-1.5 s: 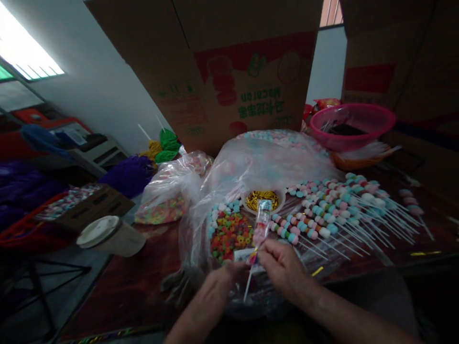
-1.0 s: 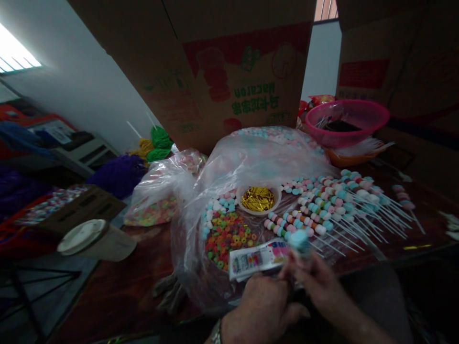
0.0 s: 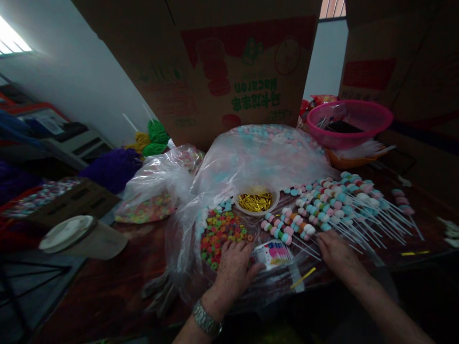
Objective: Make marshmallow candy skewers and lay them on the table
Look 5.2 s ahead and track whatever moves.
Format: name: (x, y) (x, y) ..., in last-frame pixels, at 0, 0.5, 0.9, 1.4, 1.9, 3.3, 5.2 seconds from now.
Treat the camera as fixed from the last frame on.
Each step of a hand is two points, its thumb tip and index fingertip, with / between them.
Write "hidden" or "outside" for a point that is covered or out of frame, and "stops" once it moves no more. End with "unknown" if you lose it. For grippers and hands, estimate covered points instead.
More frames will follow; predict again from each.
left hand: (260, 265)/(256, 249) (261, 262)/(259, 251) (258, 256)/(258, 251) (260, 262)/(263, 254) (261, 283)/(256, 242) (257, 263)/(263, 262) (254, 267)/(263, 270)
right hand: (321, 239)/(317, 242) (321, 249)/(316, 253) (309, 237)/(310, 242) (267, 256)/(265, 249) (277, 244)/(273, 242) (336, 222)/(334, 227) (372, 259)/(350, 254)

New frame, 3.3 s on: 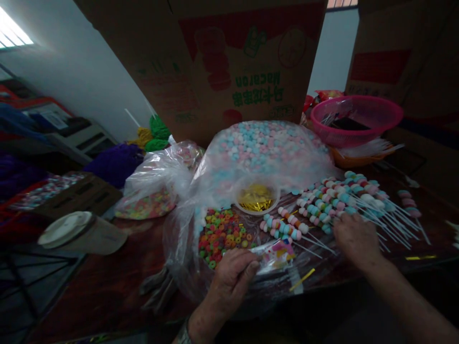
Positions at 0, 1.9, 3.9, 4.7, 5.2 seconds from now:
blue and white marshmallow skewer: hidden (322, 260) hidden hidden (301, 289)
printed clear candy wrapper: (266, 257) (260, 265) (265, 284) (265, 284) hidden
left hand: (254, 265)/(261, 264) (251, 269)/(261, 272) (282, 304)/(280, 270) (274, 290)/(277, 277) (285, 295)/(281, 287)
right hand: (337, 224)/(336, 229) (376, 266)/(352, 259) unknown

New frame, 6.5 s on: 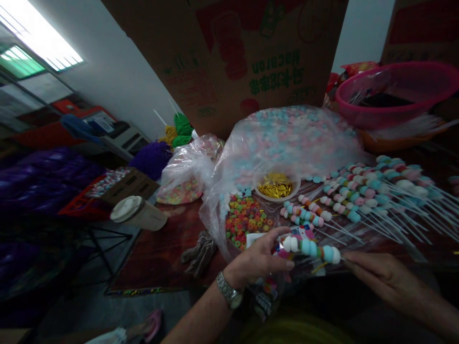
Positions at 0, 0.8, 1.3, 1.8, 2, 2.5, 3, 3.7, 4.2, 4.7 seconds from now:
blue and white marshmallow skewer: (311, 248) (316, 220) (311, 221) (340, 238) (334, 242) (338, 242) (340, 242) (330, 252) (312, 255) (296, 252)
printed clear candy wrapper: (275, 263) (287, 259) (284, 255) (281, 244) (282, 245) (283, 242) (285, 240) (289, 254) (299, 256) (279, 245)
left hand: (295, 269)/(291, 232) (289, 266)/(286, 271) (288, 261)/(286, 265) (273, 255)/(282, 251) (275, 253)/(283, 248) (276, 247)/(282, 243) (278, 243)/(284, 239) (286, 248)/(291, 244) (317, 278)/(304, 259) (297, 264)/(293, 252)
right hand: (347, 266)/(345, 278) (299, 256)/(301, 260) (298, 250)/(299, 253) (378, 247)/(355, 236) (385, 244)/(353, 232) (398, 237)/(360, 228) (400, 243)/(364, 227) (396, 246)/(354, 240) (355, 260)/(330, 257) (323, 270)/(317, 280)

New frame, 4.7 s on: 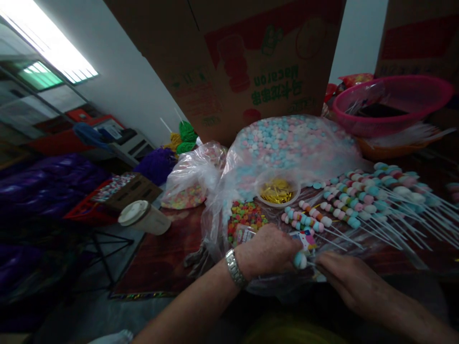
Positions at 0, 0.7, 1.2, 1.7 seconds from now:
blue and white marshmallow skewer: (297, 256) (258, 237) (229, 248) (201, 258)
printed clear candy wrapper: (280, 249) (253, 234) (222, 247) (191, 260)
left hand: (298, 268)/(294, 256) (260, 213)/(263, 216) unknown
right hand: (323, 273)/(317, 284) (282, 264)/(289, 279) unknown

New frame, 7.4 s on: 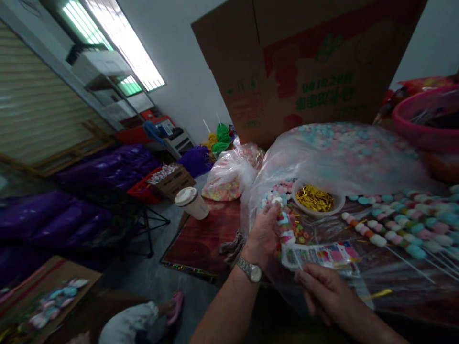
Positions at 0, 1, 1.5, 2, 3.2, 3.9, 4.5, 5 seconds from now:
blue and white marshmallow skewer: (283, 222) (269, 231) (271, 228) (281, 224) (284, 233) (295, 246) (299, 258) (300, 262)
printed clear candy wrapper: hidden (264, 224) (267, 223) (278, 221) hidden (294, 243) (297, 253) (299, 257)
right hand: (299, 271)/(302, 292) (313, 282)/(308, 292) (309, 277)/(307, 290) (304, 264)/(302, 284) (333, 281)/(321, 278) (305, 255)/(304, 263) (310, 270)/(304, 274) (315, 277)/(314, 286)

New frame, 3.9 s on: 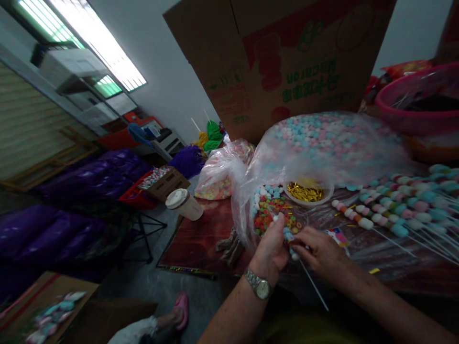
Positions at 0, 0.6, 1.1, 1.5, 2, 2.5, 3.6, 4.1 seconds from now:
blue and white marshmallow skewer: (287, 237) (291, 248) (292, 251) (286, 253) (276, 245) (271, 228) (292, 248) (301, 255)
printed clear candy wrapper: (285, 234) (290, 244) (291, 248) (284, 249) (274, 243) (271, 228) (300, 246) (306, 251)
left hand: (285, 210)/(294, 215) (300, 239)/(293, 229) (298, 235)/(293, 237) (286, 226)/(279, 229) (274, 219)/(267, 223) (268, 210)/(273, 220) (305, 256)/(310, 248) (309, 262)/(312, 269)
right hand: (297, 244)/(296, 252) (302, 258)/(297, 262) (306, 264)/(306, 273) (305, 264)/(298, 268) (311, 268)/(306, 270) (303, 264)/(309, 288) (331, 244)/(341, 262) (308, 253)/(311, 270)

